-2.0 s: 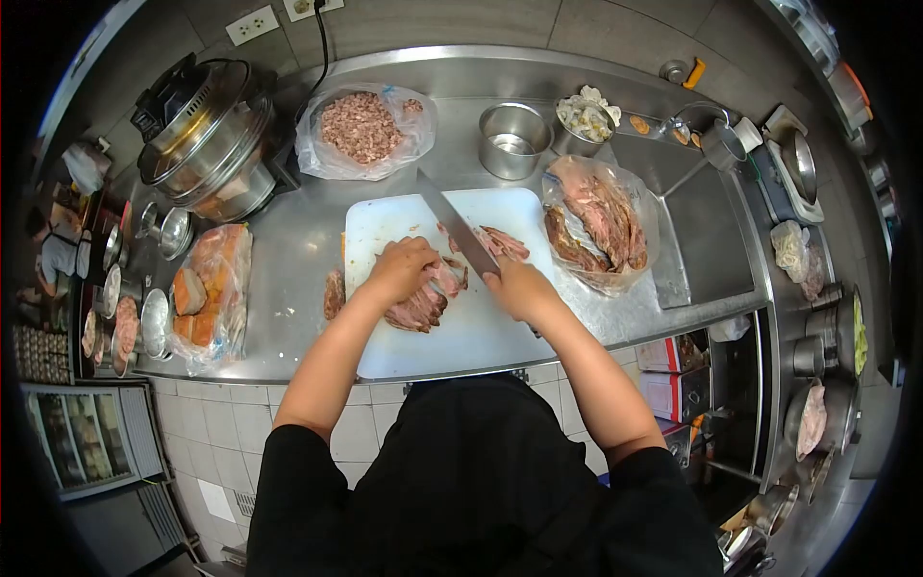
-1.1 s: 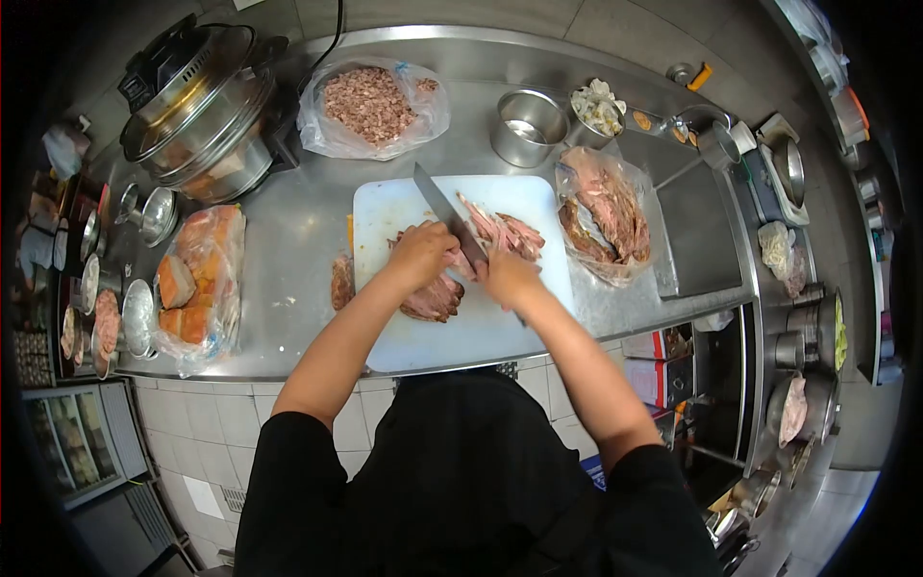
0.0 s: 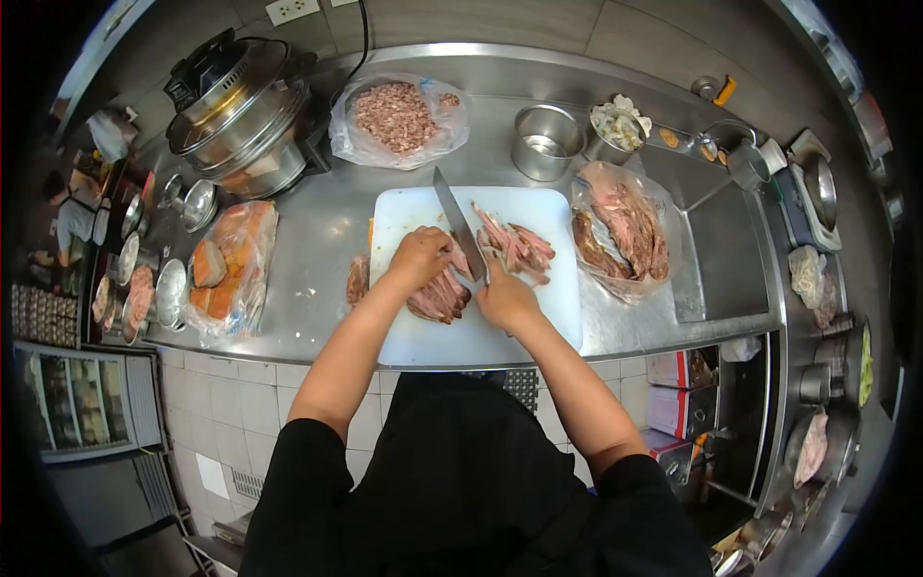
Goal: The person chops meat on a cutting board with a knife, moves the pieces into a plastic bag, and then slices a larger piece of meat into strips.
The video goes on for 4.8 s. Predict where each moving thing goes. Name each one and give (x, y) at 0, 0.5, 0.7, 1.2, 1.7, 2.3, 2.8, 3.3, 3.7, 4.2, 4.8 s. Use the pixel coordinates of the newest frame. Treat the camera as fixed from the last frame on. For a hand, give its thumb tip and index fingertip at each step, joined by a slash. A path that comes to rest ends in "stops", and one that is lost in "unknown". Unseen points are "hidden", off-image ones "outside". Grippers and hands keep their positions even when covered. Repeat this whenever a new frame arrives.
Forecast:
large kitchen knife: (463, 231) (453, 232) (458, 236) (454, 234) (465, 230) (475, 255) (475, 252) (476, 253) (470, 271) (462, 267) (460, 257)
left hand: (447, 258)/(446, 248) (449, 257)/(447, 248) (449, 259)/(446, 251) (447, 254)/(445, 251) (453, 249)/(450, 249) (442, 288)/(442, 260) (451, 275)/(447, 251) (442, 257)/(440, 249) stops
right hand: (483, 288)/(493, 270) (476, 281)/(482, 261) (481, 281)/(492, 272) (475, 291)/(484, 275) (476, 279)/(486, 263) (496, 306)/(502, 291) (496, 308)/(502, 290) (496, 309)/(503, 285) (497, 329)/(504, 315) (487, 331)/(494, 312) (484, 310)/(490, 290)

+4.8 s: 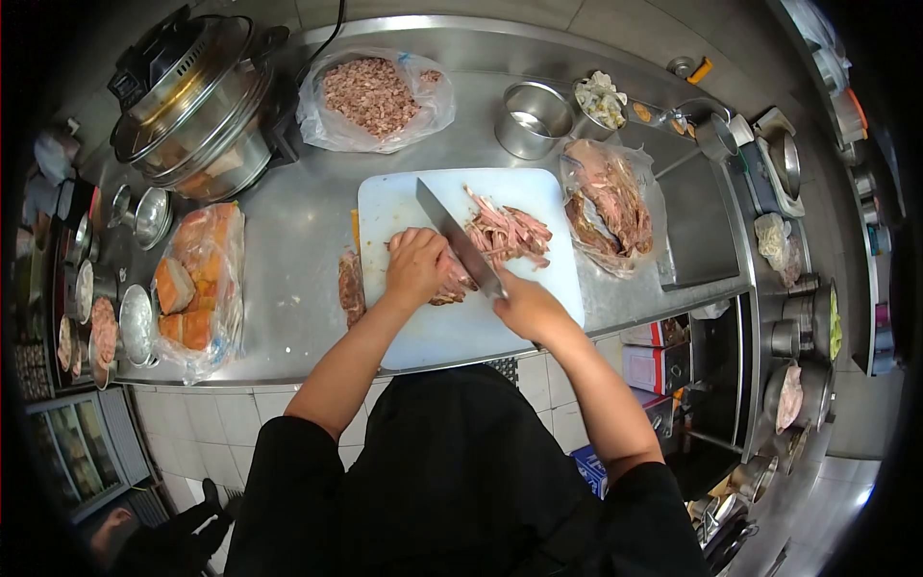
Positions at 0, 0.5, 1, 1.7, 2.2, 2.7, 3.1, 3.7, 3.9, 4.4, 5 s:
large kitchen knife: (466, 248) (472, 262) (455, 244) (442, 246) (439, 239) (452, 260) (455, 259) (462, 250) (467, 250) (452, 252) (443, 237)
left hand: (444, 254)/(442, 249) (443, 254)/(440, 249) (426, 249)/(424, 241) (426, 248)/(421, 241) (427, 247)/(422, 242) (411, 246)/(407, 238) (410, 248)/(405, 241) (434, 247)/(432, 238) (419, 245)/(419, 232) (425, 253)/(424, 243) (422, 253)/(423, 244)
right hand: (498, 303)/(499, 279) (498, 313)/(500, 294) (486, 300)/(490, 280) (480, 303)/(481, 284) (471, 292)/(468, 261) (499, 309)/(498, 293) (494, 300)/(492, 284) (494, 300)/(495, 292) (500, 300)/(498, 294) (497, 304)/(496, 290) (475, 284)/(478, 274)

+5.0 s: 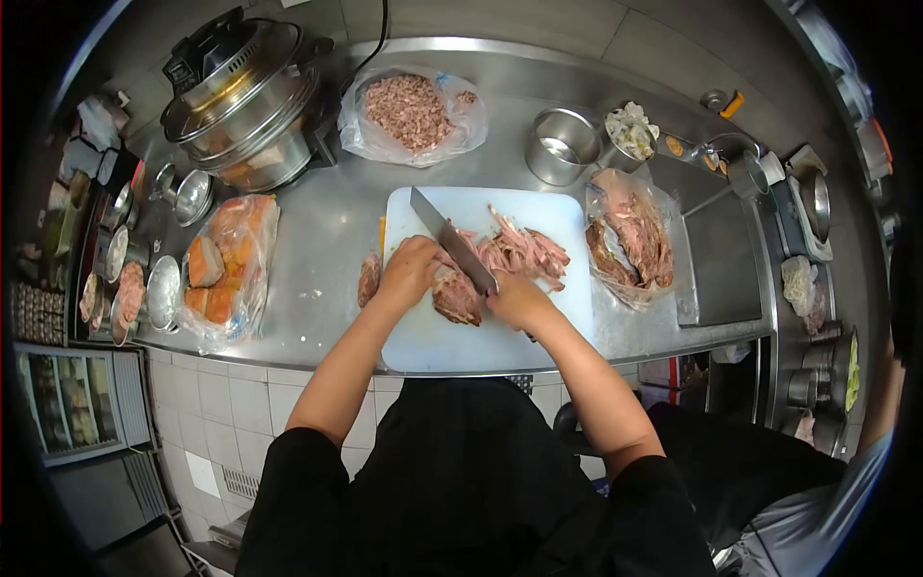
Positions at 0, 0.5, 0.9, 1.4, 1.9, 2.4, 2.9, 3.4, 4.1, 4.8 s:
large kitchen knife: (461, 251) (460, 251) (468, 250) (495, 265) (467, 271) (465, 270) (474, 282) (480, 290) (468, 281) (451, 278)
left hand: (440, 264)/(442, 255) (444, 258)/(444, 255) (446, 258)/(448, 253) (461, 285)/(461, 275) (460, 284)/(458, 278) (458, 284)/(455, 277) (451, 291)/(448, 278) (452, 293)/(447, 281) (454, 291)/(446, 283) (442, 290)/(438, 284)
right hand: (487, 299)/(492, 290) (491, 293)/(495, 281) (497, 296)/(497, 288) (521, 317)/(522, 307) (507, 315)/(504, 302) (504, 317)/(504, 304) (524, 328)/(526, 316) (521, 331)/(521, 320) (513, 323)/(514, 313) (495, 322)/(496, 314)

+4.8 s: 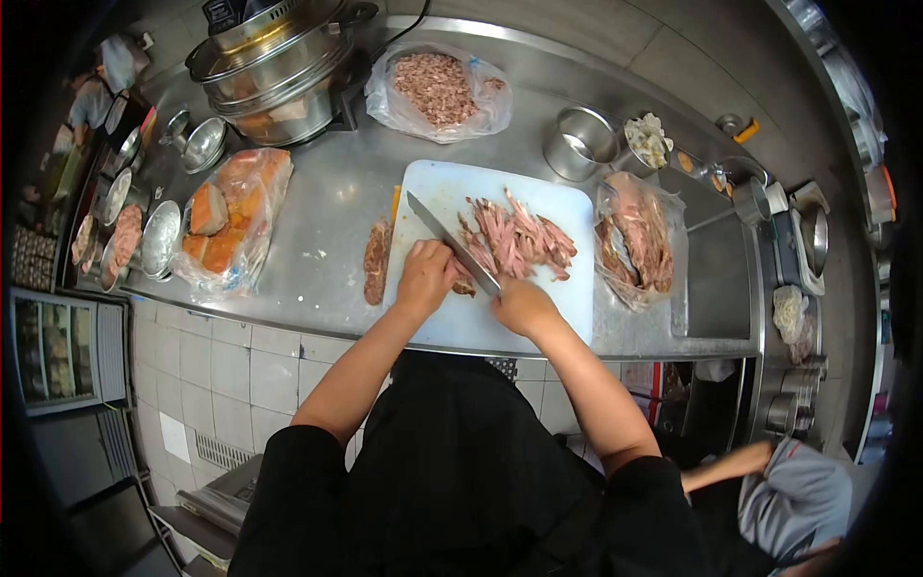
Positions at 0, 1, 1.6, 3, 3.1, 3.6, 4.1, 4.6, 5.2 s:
large kitchen knife: (461, 252) (465, 256) (452, 251) (463, 241) (473, 249) (510, 256) stops
small oblong piece of cooked meat: (376, 263) (376, 263) (376, 263) (376, 263) (376, 263) (378, 247) (424, 255) (454, 256) (460, 268)
left hand: (451, 264)/(449, 257) (448, 281)/(448, 266) (451, 283)/(447, 267) (441, 276)/(441, 268) (418, 269)/(418, 261) (387, 261)/(369, 227) (429, 244)/(415, 216) (452, 239)/(452, 225) (452, 269)/(453, 252)
right hand: (500, 302)/(502, 294) (513, 299)/(516, 292) (490, 286)/(492, 276) (494, 291)/(495, 288) (505, 302)/(507, 299) (527, 302)/(530, 294) stops

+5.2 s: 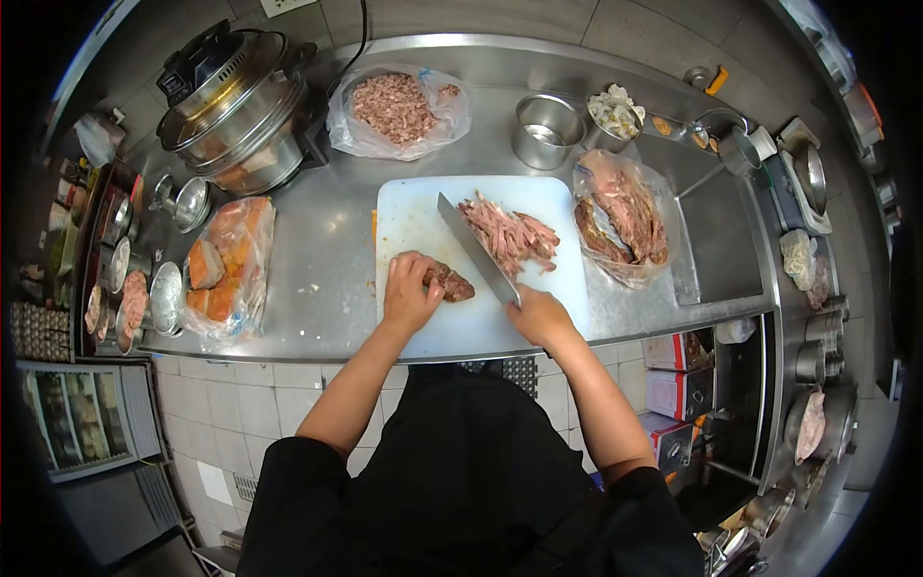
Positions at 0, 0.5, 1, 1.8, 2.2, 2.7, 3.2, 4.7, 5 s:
large kitchen knife: (483, 258) (491, 295) (455, 264) (484, 292) (463, 275) (445, 266) (434, 262) (442, 258) (467, 294)
right hand: (508, 303)/(516, 297) (538, 343)/(548, 335) (497, 310)/(499, 299) (530, 340)/(530, 328) (508, 320)/(512, 309) (483, 314)/(488, 306) (476, 310)/(476, 301) (480, 309)/(486, 298) (510, 339)/(522, 332)

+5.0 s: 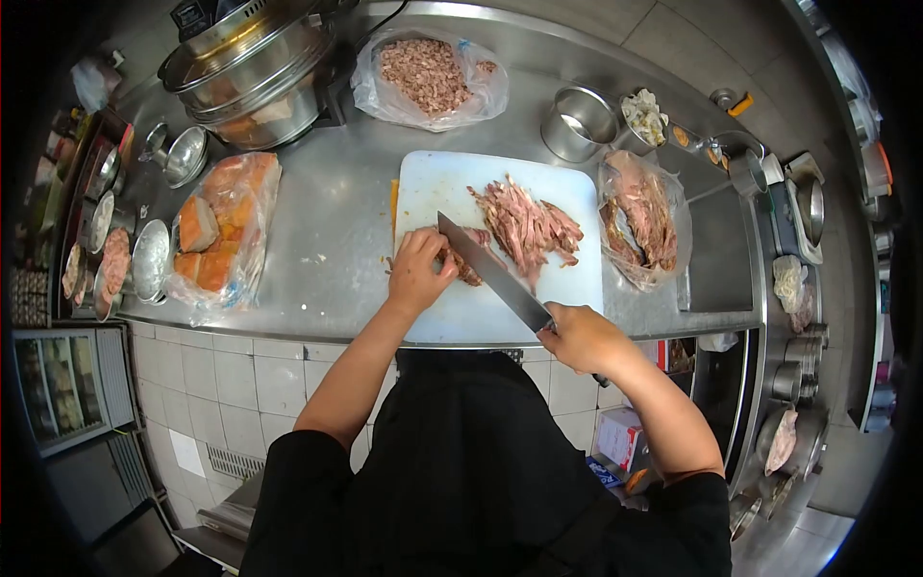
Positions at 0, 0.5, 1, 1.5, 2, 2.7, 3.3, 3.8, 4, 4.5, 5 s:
large kitchen knife: (502, 283) (447, 232) (451, 231) (486, 268) (444, 230) (466, 249) (448, 226) (569, 229) (587, 223) (585, 228) hidden
small oblong piece of cooked meat: (454, 260) (449, 257) (444, 251) (447, 254) (440, 250) (441, 253) (437, 249) (474, 247) (468, 247) (463, 263) (464, 274)
left hand: (447, 258)/(444, 243) (449, 257)/(444, 243) (436, 251)/(434, 237) (437, 252)/(436, 239) (436, 252)/(435, 238) (436, 251)/(435, 238) (436, 251)/(434, 240) (470, 229)/(464, 213) (455, 236)/(446, 228) (448, 257)/(444, 242) (467, 272)/(461, 265)
right hand: (544, 334)/(553, 327) (478, 283)/(482, 274) (496, 297)/(504, 265) (545, 335)/(556, 313) (485, 291)/(491, 266) (523, 311)/(525, 286) (486, 295)/(490, 263) (553, 301)/(559, 292) (559, 299)/(565, 288) (559, 296)/(566, 289) unknown

